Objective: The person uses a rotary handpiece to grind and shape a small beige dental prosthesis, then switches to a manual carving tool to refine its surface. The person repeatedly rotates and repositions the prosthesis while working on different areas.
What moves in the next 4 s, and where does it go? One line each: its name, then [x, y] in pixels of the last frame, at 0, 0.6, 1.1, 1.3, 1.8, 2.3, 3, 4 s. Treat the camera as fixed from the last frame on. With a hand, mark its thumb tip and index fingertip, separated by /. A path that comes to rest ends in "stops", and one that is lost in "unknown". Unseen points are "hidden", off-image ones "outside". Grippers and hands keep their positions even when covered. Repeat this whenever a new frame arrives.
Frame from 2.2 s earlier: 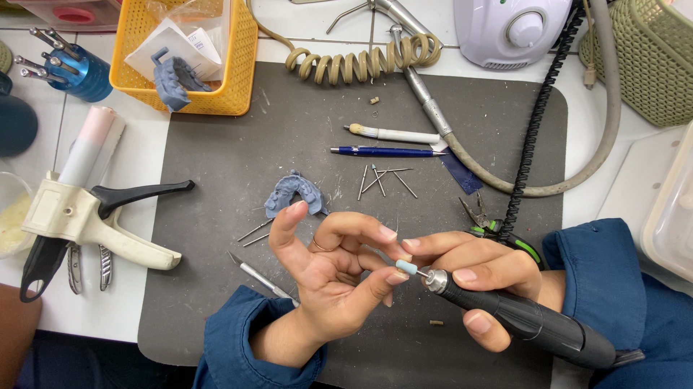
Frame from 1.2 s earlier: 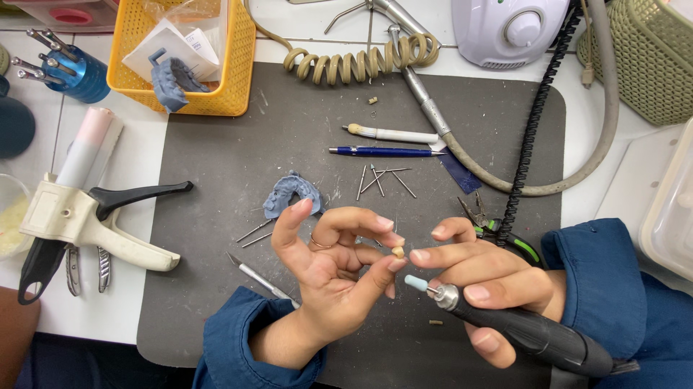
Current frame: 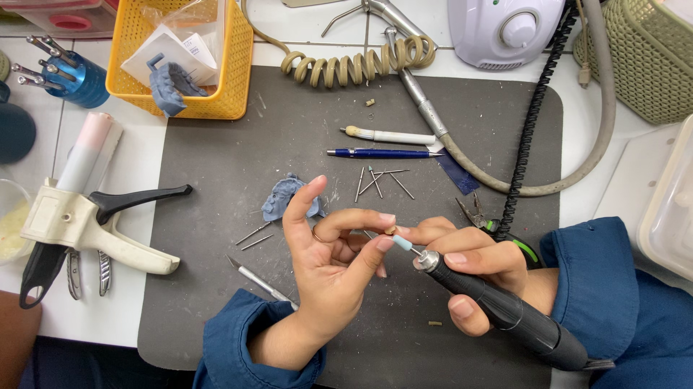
black rotary handpiece with blue tip: [501, 308] [498, 294] [499, 293] [495, 292] [496, 297] [499, 291] [500, 294] [499, 300]
small beige dental prosthesis: [391, 230] [387, 226] [386, 221] [386, 215] [386, 220] [391, 230] [393, 236] [395, 243]
left hand: [382, 241]/[320, 183] [381, 236]/[340, 175] [383, 232]/[340, 171] [381, 227]/[338, 171] [380, 226]/[351, 171] [380, 232]/[348, 177] [387, 240]/[360, 187] [384, 238]/[359, 189]
right hand: [455, 297]/[461, 258] [453, 277]/[449, 241] [457, 274]/[452, 241] [450, 274]/[448, 240] [451, 283]/[447, 247] [455, 269]/[448, 237] [455, 274]/[451, 240] [448, 283]/[448, 249]

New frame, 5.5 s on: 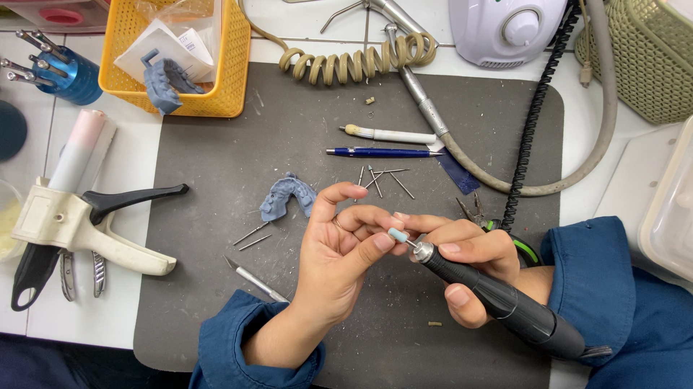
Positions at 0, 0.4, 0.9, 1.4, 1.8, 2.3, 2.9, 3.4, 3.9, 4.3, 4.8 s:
small beige dental prosthesis: [394, 239] [393, 234] [391, 234] [392, 233] [391, 234] [390, 232] [391, 232] [389, 231] [385, 231] [377, 224] [382, 224]
left hand: [384, 238]/[362, 190] [384, 240]/[358, 193] [383, 240]/[356, 190] [383, 240]/[352, 190] [384, 238]/[351, 186] [382, 236]/[351, 184] [381, 239]/[351, 184] [381, 235]/[351, 174] [374, 236]/[349, 180] [368, 224]/[353, 186] [376, 231]/[348, 176]

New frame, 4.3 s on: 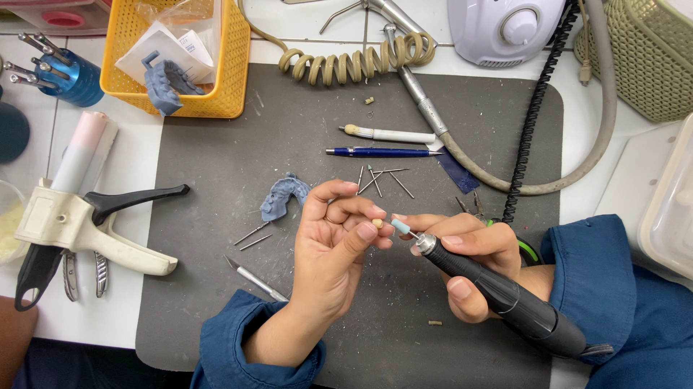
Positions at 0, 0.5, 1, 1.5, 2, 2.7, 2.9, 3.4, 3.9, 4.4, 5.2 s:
black rotary handpiece with blue tip: [501, 294] [502, 296] [503, 307] [504, 312] [504, 307] [506, 309] stops
small beige dental prosthesis: [377, 224] [382, 224] [387, 239] [387, 243] [384, 230] [386, 239] [388, 247] [385, 247] [384, 251] [393, 257] [398, 256]
left hand: [368, 224]/[353, 186] [376, 230]/[348, 176] [375, 239]/[349, 186] [375, 243]/[349, 187] [375, 238]/[343, 185] [374, 248]/[335, 197] [378, 254]/[334, 205] [376, 253]/[327, 202] [375, 253]/[320, 196] [385, 256]/[320, 190] [386, 256]/[311, 186]
right hand: [457, 274]/[453, 241] [458, 276]/[457, 239] [458, 297]/[464, 254] [459, 304]/[467, 267] [462, 295]/[466, 256] [464, 298]/[468, 258] [466, 306]/[469, 264] [465, 305]/[468, 264] [467, 304]/[469, 263] [463, 307]/[466, 264] [464, 302]/[467, 264]

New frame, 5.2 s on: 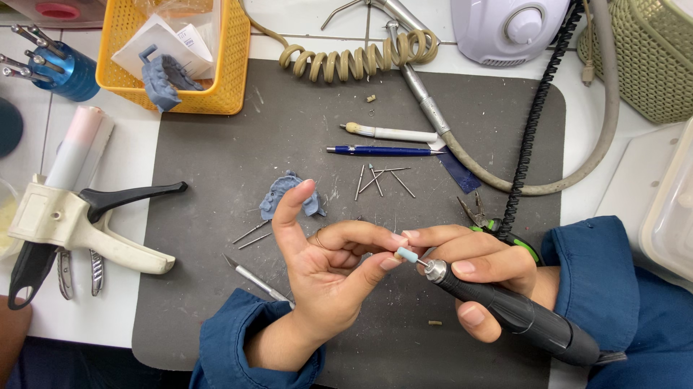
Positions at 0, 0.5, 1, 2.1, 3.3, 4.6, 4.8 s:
black rotary handpiece with blue tip: [510, 310] [508, 316] [508, 311] [511, 310] [505, 320] [472, 261] [435, 251]
small beige dental prosthesis: [398, 256] [400, 254] [398, 257] [397, 254] [388, 232] [319, 154] [301, 125]
left hand: [386, 256]/[311, 185] [387, 257]/[308, 183] [388, 256]/[309, 183] [388, 256]/[320, 184] [377, 235]/[321, 177] [302, 149]/[322, 149] [288, 125]/[301, 118]
right hand: [464, 302]/[468, 264] [456, 308]/[459, 269] [463, 304]/[466, 265] [460, 303]/[465, 265] [449, 311]/[451, 276] [413, 200]/[415, 182] [422, 188]/[410, 183]

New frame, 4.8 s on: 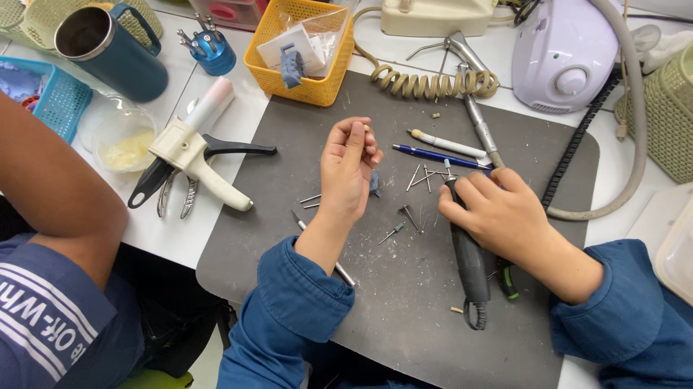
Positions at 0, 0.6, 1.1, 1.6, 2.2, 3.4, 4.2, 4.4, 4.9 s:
black rotary handpiece with blue tip: [467, 244] [452, 256] [446, 251] stops
small beige dental prosthesis: [366, 129] [301, 104] [236, 79] [162, 124] hidden [407, 232] [413, 231] [415, 231] [418, 234]
white carving tool with beige tip: [446, 145] [446, 145] [446, 145] [446, 145] [446, 145] [445, 269] [455, 261] [456, 257] [451, 255]
left hand: [356, 126]/[367, 123] [288, 92]/[290, 78] [230, 90]/[230, 69] [166, 132]/[156, 126] [280, 124]/[299, 118] [402, 233]/[410, 224] [406, 233]/[413, 221] [410, 234]/[414, 221] [413, 242]/[415, 225]
right hand: [458, 202]/[448, 196] [471, 223]/[456, 211] [330, 264]/[317, 226] [438, 167]/[435, 143] [477, 142]/[476, 131] [432, 281]/[443, 256] [443, 275]/[467, 258] [452, 273]/[468, 255] [446, 269]/[462, 253]

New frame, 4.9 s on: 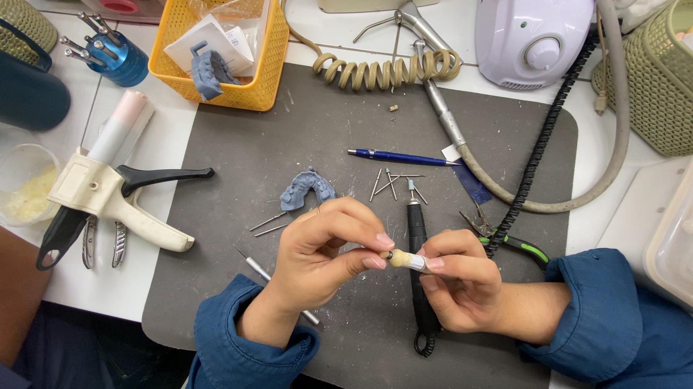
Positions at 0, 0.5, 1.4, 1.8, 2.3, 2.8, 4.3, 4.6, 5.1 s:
small beige dental prosthesis: [387, 255] [384, 246] [379, 240] [382, 242] [385, 246] [379, 250] [375, 210] [376, 209] [378, 182]
white carving tool with beige tip: [428, 265] [426, 260] [426, 259] [426, 259] [426, 260] [421, 272] [419, 246] [419, 246] [408, 228]
left hand: [382, 263]/[381, 246] [377, 247]/[382, 232] [373, 245]/[375, 229] [376, 247]/[376, 230] [379, 252]/[378, 234] [374, 255]/[372, 245] [375, 211]/[366, 207] [378, 209]/[369, 203] [397, 223]/[374, 179]
right hand: [425, 276]/[439, 262] [426, 271]/[442, 256] [427, 272]/[438, 254] [427, 272]/[439, 252] [429, 272]/[439, 254] [415, 281]/[431, 279] [418, 260]/[424, 240] [416, 261]/[423, 242] [410, 245]/[413, 217]

